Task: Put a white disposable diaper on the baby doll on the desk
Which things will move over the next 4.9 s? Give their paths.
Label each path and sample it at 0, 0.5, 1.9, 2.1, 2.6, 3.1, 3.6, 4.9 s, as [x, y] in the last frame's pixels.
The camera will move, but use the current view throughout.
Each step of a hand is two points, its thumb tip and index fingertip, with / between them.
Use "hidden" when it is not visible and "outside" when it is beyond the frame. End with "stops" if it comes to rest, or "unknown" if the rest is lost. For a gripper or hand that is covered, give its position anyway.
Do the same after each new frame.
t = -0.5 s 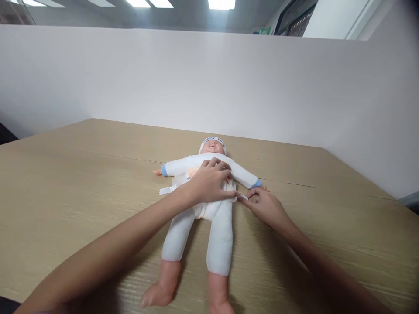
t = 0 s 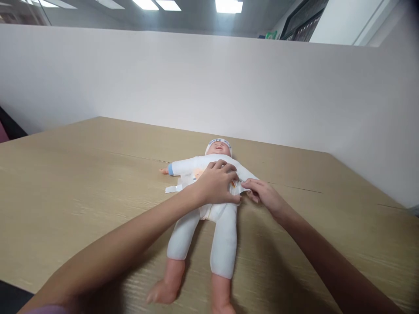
left hand: [240, 199]/[239, 182] [238, 196]/[240, 170] [178, 184]/[166, 190] [177, 182]/[166, 190] [187, 170]/[176, 180] [201, 167]/[193, 178] [197, 169]/[197, 167] [206, 218]/[191, 217]
right hand: [239, 184]/[251, 194] [228, 175]/[237, 186] [189, 179]/[189, 171] [197, 171]/[190, 167] [192, 185]/[193, 194] [196, 177]/[205, 178] [200, 169]/[206, 177] [218, 229]/[218, 229]

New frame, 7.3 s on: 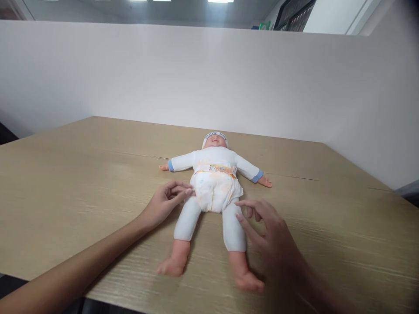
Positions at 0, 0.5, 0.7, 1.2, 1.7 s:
baby doll in white outfit: [215, 171] [214, 171] [215, 171] outside hidden
white disposable diaper: [215, 188] [215, 188] [215, 188] outside outside
left hand: [192, 190]/[191, 189] [193, 165]/[188, 155] [195, 165]/[188, 160] outside/[181, 279] outside
right hand: [241, 213]/[238, 205] [240, 173]/[245, 165] [240, 172]/[242, 168] [292, 240]/[276, 213] outside

